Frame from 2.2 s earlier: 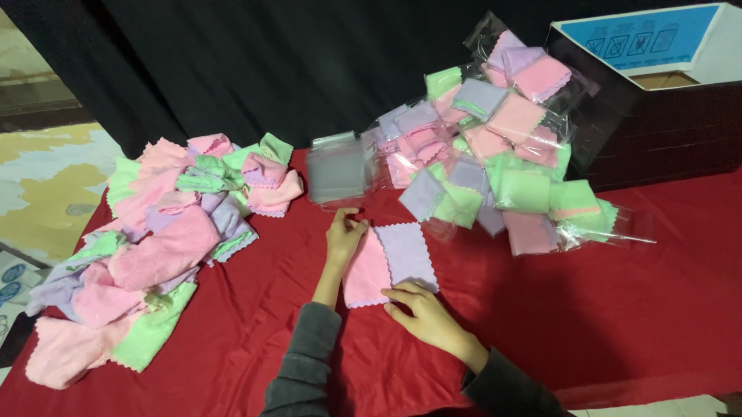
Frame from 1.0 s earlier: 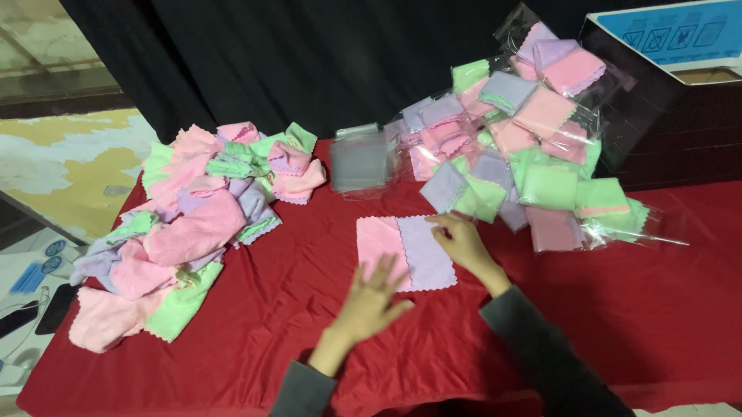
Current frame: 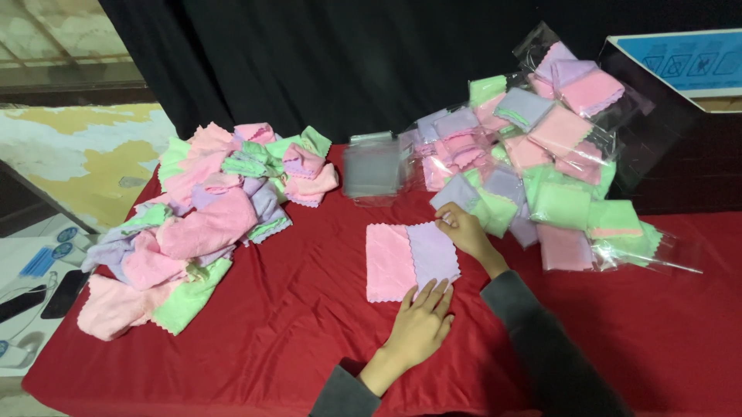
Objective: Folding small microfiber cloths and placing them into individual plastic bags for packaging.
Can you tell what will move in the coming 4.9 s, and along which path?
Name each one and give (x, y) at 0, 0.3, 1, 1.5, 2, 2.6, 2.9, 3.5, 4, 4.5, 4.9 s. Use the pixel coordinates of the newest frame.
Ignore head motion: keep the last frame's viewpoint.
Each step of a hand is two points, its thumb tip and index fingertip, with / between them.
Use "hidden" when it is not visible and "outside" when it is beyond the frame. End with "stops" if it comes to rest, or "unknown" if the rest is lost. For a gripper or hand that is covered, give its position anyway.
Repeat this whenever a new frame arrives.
pink and lilac microfiber cloth: (410, 262) (394, 260) (386, 263) (388, 262) (388, 264) (391, 264) (390, 263) (394, 247) (392, 240) stops
left hand: (451, 317)/(451, 287) (414, 307)/(414, 281) (391, 314)/(388, 290) (396, 317)/(384, 285) (389, 316)/(383, 286) (359, 286)/(379, 259) (359, 287)/(380, 261) (370, 281)/(380, 259) (381, 240)/(368, 237) (382, 243)/(376, 220) (339, 230)/(336, 218)
right hand: (437, 222)/(437, 219) (418, 212)/(407, 212) (396, 228)/(389, 211) (389, 276)/(388, 244) (375, 268)/(372, 235) (424, 293)/(407, 270) (415, 292)/(402, 278) (416, 254)/(410, 249) (408, 237)/(414, 221) (396, 229)/(392, 214) (390, 191)/(387, 173)

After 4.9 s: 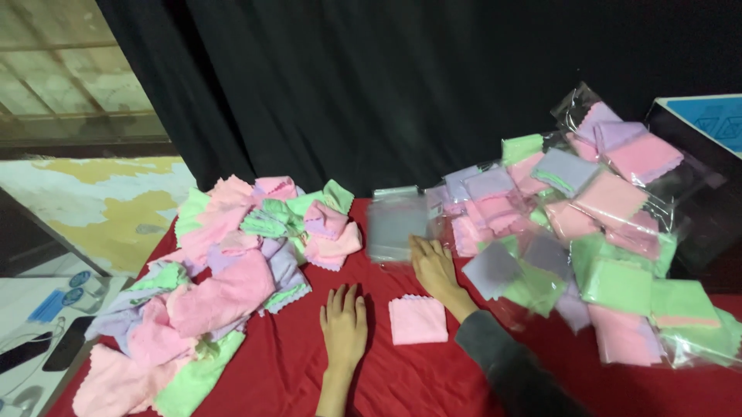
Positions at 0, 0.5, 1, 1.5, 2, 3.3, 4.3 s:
clear plastic bag: (398, 227) (402, 235) (421, 363) (417, 378) (452, 329) (371, 299) (364, 300)
left hand: (359, 301)/(355, 286) (350, 288)/(372, 286) (398, 315)/(411, 312) (426, 343)/(430, 333) (423, 340)/(446, 351) (362, 296)/(362, 276) (355, 295)/(356, 276)
right hand: (414, 255)/(411, 234) (423, 270)/(415, 254) (451, 376)/(447, 353) (446, 353)/(447, 352) (496, 322)/(505, 330) (445, 342)/(444, 334) (443, 339)/(433, 328)

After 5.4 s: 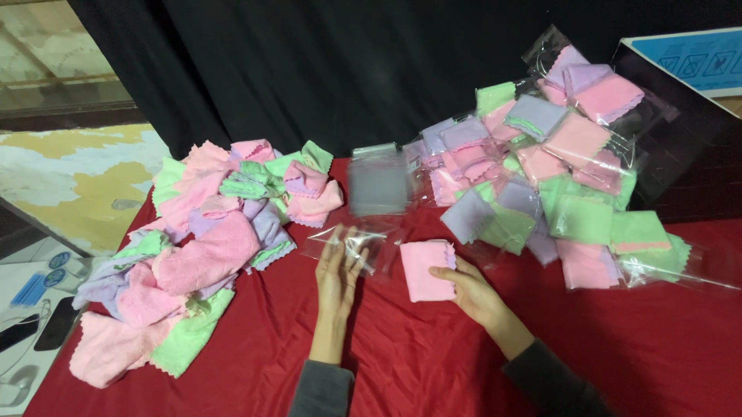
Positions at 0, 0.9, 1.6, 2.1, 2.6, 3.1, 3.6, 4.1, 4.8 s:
pink and lilac microfiber cloth: (428, 270) (431, 275) (443, 274) (435, 267) (427, 266) (424, 268) (411, 262) (392, 268) (395, 266)
clear plastic bag: (351, 248) (387, 253) (392, 255) (389, 254) (389, 253) (389, 257) (383, 250) (382, 251) (389, 251)
left hand: (342, 244)/(339, 226) (394, 263)/(379, 232) (410, 280)/(384, 234) (418, 274)/(387, 232) (414, 276)/(391, 238) (417, 280)/(398, 235) (388, 269)/(384, 240) (353, 239)/(388, 234) (373, 252)/(402, 249)
right hand: (428, 270)/(430, 254) (428, 265)/(430, 253) (431, 266)/(447, 250) (432, 257)/(437, 245) (431, 268)/(437, 255) (440, 260)/(436, 255) (426, 279)/(411, 267) (400, 299)/(387, 280) (396, 311)/(391, 274)

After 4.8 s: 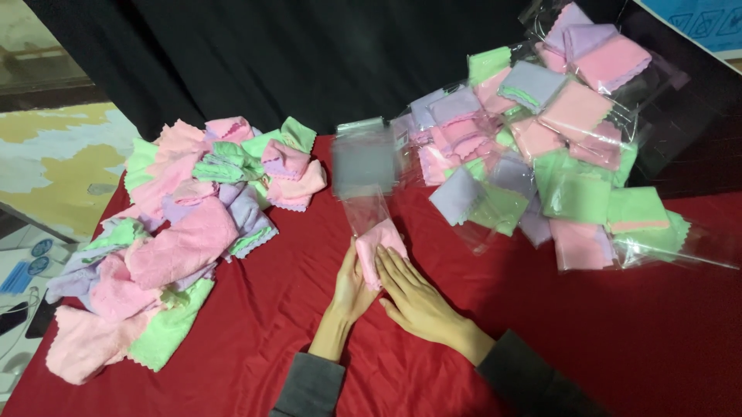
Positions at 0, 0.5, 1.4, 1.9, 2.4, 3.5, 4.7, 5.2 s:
pink and lilac microfiber cloth: (379, 251) (393, 238) (372, 243) (380, 253) (376, 249) (611, 169) stops
clear plastic bag: (373, 235) (392, 229) (374, 243) (384, 253) (385, 248) (611, 167) stops
pink and lilac microfiber cloth: (228, 130) (228, 130) (228, 130) (228, 130) (228, 130) (228, 130) (225, 129) (212, 112)
left hand: (356, 238)/(387, 233) (371, 240)/(405, 239) (350, 239)/(392, 229) (372, 261)/(372, 233) (364, 249)/(361, 233) (346, 239)/(347, 227) (242, 147)/(239, 133) (199, 108)/(204, 102)
right hand: (380, 300)/(374, 261) (377, 301)/(386, 249) (375, 308)/(371, 265) (414, 254)/(405, 248) (444, 240)/(419, 221) (481, 216)/(478, 205) (408, 289)/(394, 258) (410, 287)/(396, 258)

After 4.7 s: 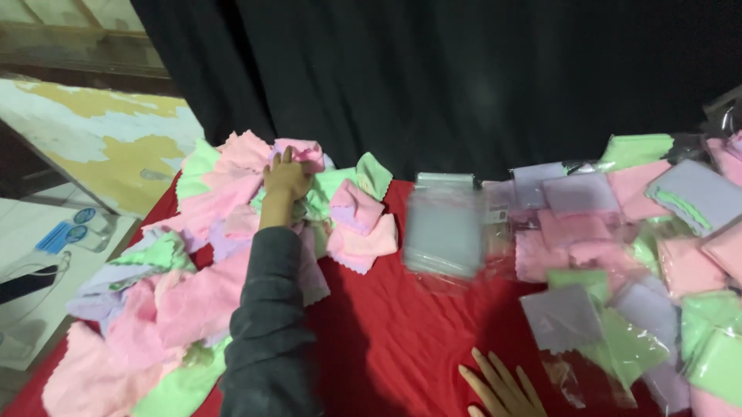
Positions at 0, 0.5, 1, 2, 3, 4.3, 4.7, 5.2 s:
pink and lilac microfiber cloth: (298, 155) (295, 147) (397, 256) outside (432, 394) (438, 386) outside outside
left hand: (310, 175)/(309, 158) (280, 134)/(287, 129) (331, 164)/(399, 123) outside (354, 318)/(354, 315) (358, 327)/(355, 315) (361, 323)/(361, 322) (428, 327)/(423, 319)
right hand: (471, 408)/(462, 365) (475, 408)/(466, 366) (489, 415)/(489, 369) outside (519, 360)/(524, 338) outside outside outside

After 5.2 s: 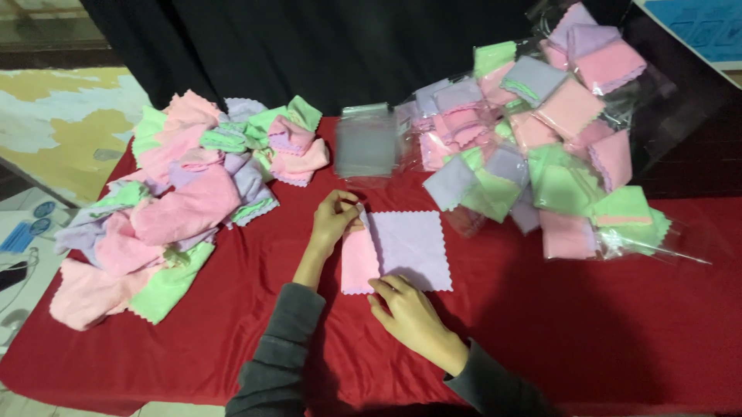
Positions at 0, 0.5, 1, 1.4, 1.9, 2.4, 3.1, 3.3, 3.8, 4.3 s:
pink and lilac microfiber cloth: (394, 251) (399, 253) (400, 252) (397, 253) (397, 251) (389, 250) (369, 255) stops
left hand: (360, 206)/(356, 202) (380, 210)/(374, 205) (364, 259)/(363, 226) (381, 276)/(375, 242) (446, 311)/(451, 289) (417, 280)/(420, 274) (368, 284)/(368, 271) (370, 287)/(368, 272) (338, 269)/(343, 258) (334, 280)/(358, 257)
right hand: (372, 297)/(369, 280) (384, 298)/(381, 285) (385, 298)/(383, 284) (414, 261)/(405, 253) (432, 221)/(432, 212) (421, 209)/(417, 205) (371, 219)/(357, 218) (366, 225)/(354, 209) (404, 247)/(389, 234) (396, 282)/(384, 263)

